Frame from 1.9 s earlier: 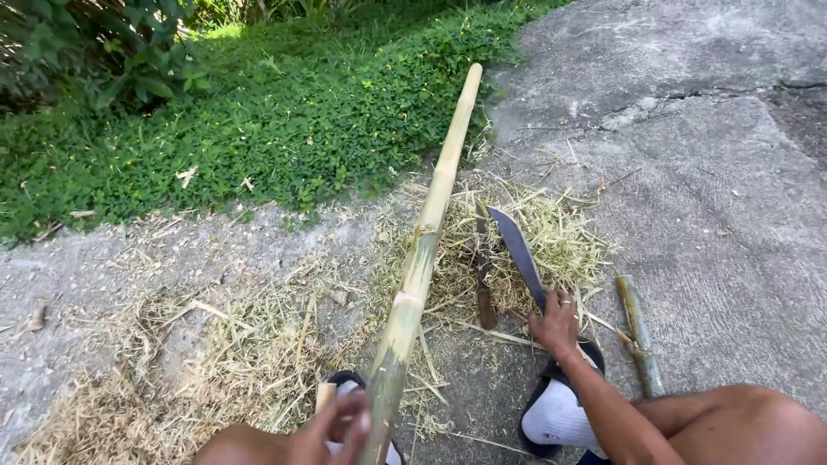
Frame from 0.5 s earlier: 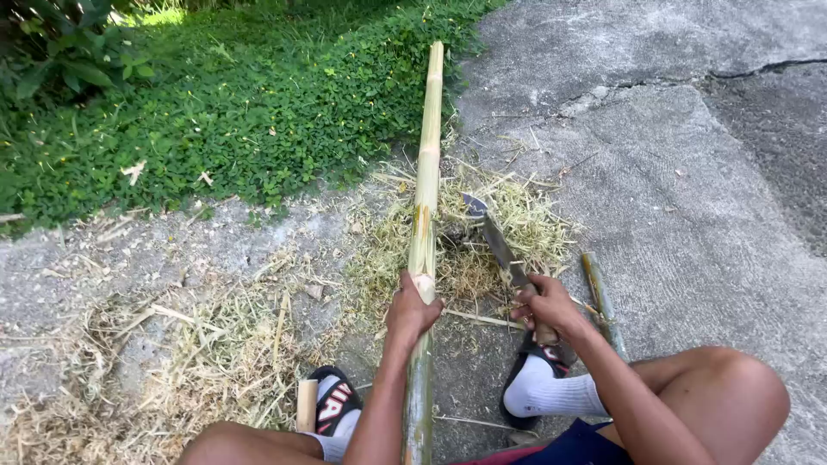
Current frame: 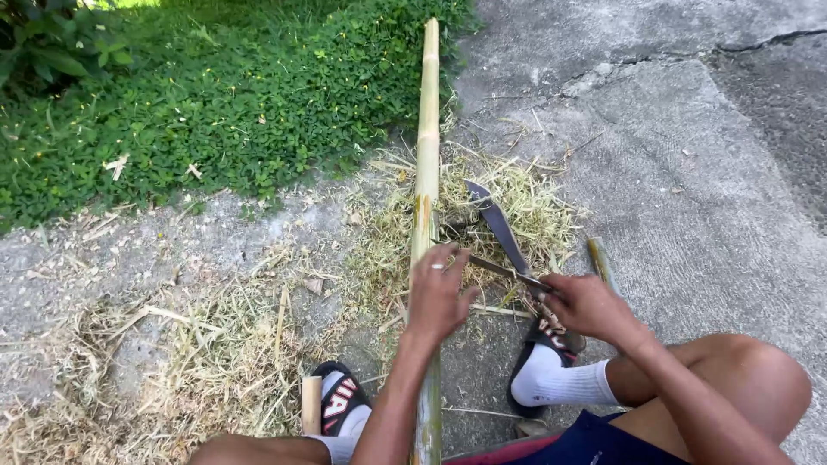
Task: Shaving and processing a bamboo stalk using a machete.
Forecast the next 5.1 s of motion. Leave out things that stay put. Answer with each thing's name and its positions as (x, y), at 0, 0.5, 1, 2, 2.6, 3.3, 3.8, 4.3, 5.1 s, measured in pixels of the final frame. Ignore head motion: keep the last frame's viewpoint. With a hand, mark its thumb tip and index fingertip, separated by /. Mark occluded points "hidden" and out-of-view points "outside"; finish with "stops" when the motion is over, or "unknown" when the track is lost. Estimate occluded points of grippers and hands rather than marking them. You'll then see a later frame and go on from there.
knife with brown wooden handle: (519, 276) (524, 245) (517, 227) (522, 224) (522, 223) (515, 213) (516, 214) (516, 215) (517, 224)
left hand: (477, 287)/(459, 247) (513, 254)/(497, 251) (507, 237)/(488, 241) (502, 236)/(484, 245) (500, 233)/(483, 242) (497, 228)/(482, 236) (497, 232)/(481, 245) (497, 229)/(481, 238) (495, 236)/(481, 248)
right hand: (547, 295)/(541, 283) (548, 250)/(554, 245) (536, 226)/(553, 225) (543, 225)/(551, 221) (533, 227)/(550, 218) (534, 207)/(539, 202) (533, 212)/(537, 205) (540, 214)/(542, 210) (536, 218)/(544, 213)

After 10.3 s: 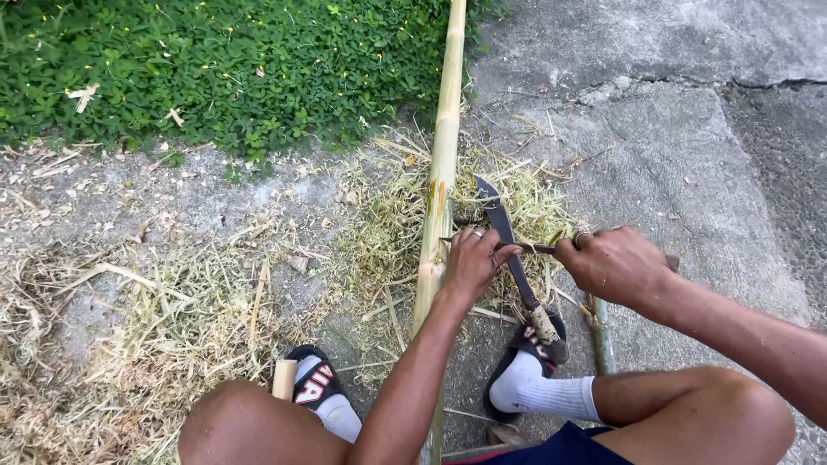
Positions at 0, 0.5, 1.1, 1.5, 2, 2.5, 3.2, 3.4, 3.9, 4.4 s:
knife with brown wooden handle: (545, 249) (544, 246) (542, 248) (540, 244) (548, 256) (570, 277) (536, 307) (539, 310) (526, 326) (526, 323)
left hand: (518, 255)/(495, 257) (516, 259)/(492, 267) (515, 257)/(493, 262) (513, 258)/(491, 267) (521, 266)/(497, 277) (431, 261)/(424, 261) (421, 264)/(429, 262) (429, 262)/(437, 261) (426, 249)/(435, 249) (434, 260)/(426, 246)
right hand: (575, 256)/(578, 253) (568, 246)/(574, 243) (572, 251)/(568, 244) (567, 243)/(576, 240) (565, 258)/(577, 251) (575, 291)/(573, 263) (542, 301)/(533, 287) (540, 303)/(533, 283) (529, 312)/(520, 298) (524, 313)/(515, 301)

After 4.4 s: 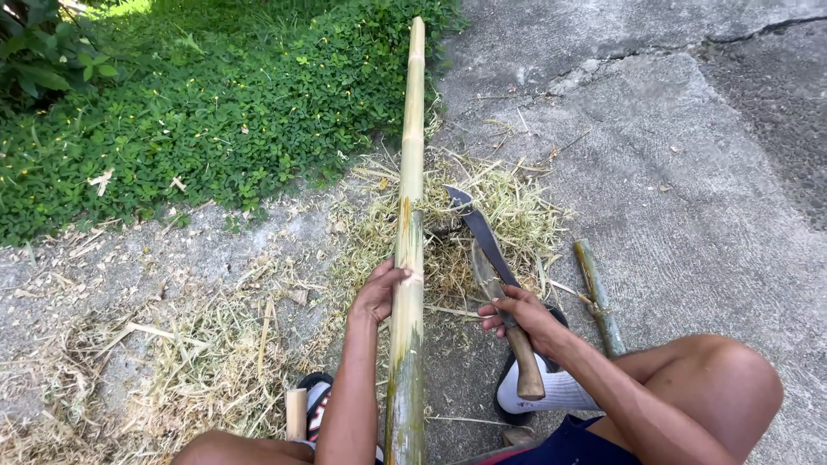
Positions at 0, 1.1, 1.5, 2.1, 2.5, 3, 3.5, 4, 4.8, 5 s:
long bamboo stalk: (410, 235) (293, 99) (244, 201) (245, 311) (240, 329) (249, 323) (252, 320) (251, 327) (250, 331) (252, 320)
knife with brown wooden handle: (504, 310) (495, 299) (466, 284) (365, 302) (358, 312) (352, 319) (375, 302) (367, 308) (383, 303) (377, 303)
left hand: (407, 267)/(404, 255) (340, 111)/(296, 93) (317, 200)/(221, 197) (259, 295)/(203, 281) (252, 321)/(217, 306) (268, 322)/(221, 307) (269, 322)/(231, 301) (271, 330)/(215, 311) (274, 342)/(218, 309) (270, 341)/(200, 314)
right hand: (499, 301)/(492, 291) (497, 320)/(496, 289) (470, 327)/(469, 280) (386, 337)/(382, 305) (378, 339)/(375, 307) (381, 338)/(380, 306) (385, 340)/(384, 305) (388, 345)/(388, 306) stops

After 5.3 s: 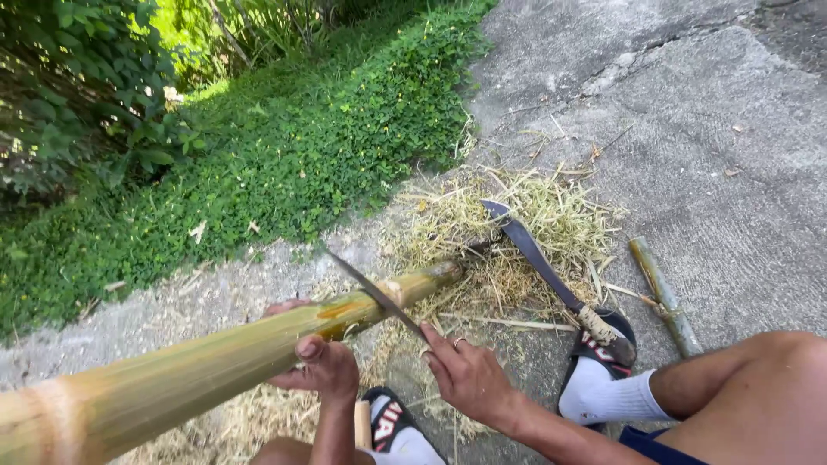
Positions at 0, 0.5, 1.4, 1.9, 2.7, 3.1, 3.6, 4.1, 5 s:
long bamboo stalk: (297, 332) (292, 336) (283, 358) (264, 375) (364, 326) (421, 352) (471, 344) (485, 330) (446, 304)
knife with brown wooden handle: (406, 320) (441, 310) (433, 269) (461, 267) (511, 291) (501, 290) (506, 295) (515, 298) (555, 283)
left hand: (310, 342)/(267, 318) (307, 347)/(260, 322) (261, 357)/(193, 357) (207, 399)/(153, 400) (358, 353)/(311, 343) (434, 381)/(415, 362) (480, 395)/(481, 383) (501, 365)/(469, 320) (493, 298)/(478, 270)
right hand: (431, 355)/(428, 319) (453, 344)/(453, 316) (424, 300)/(428, 291) (451, 297)/(456, 298) (503, 288)/(489, 279) (486, 290)/(484, 278) (481, 305)/(502, 272) (504, 298)/(513, 269) (536, 284)/(521, 273)

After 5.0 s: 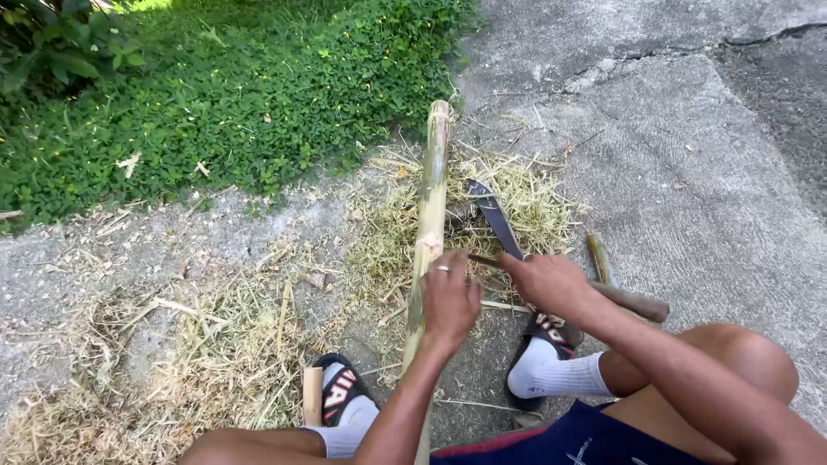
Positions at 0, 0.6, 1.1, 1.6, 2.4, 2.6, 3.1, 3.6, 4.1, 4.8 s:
knife with brown wooden handle: (536, 274) (534, 269) (535, 255) (533, 249) stops
left hand: (475, 283)/(464, 254) (498, 257)/(503, 264) (486, 251)/(497, 250) (482, 250)/(491, 255) stops
right hand: (518, 273)/(504, 261) (522, 266)/(521, 256) (554, 261)/(563, 257) (550, 250)/(560, 250) stops

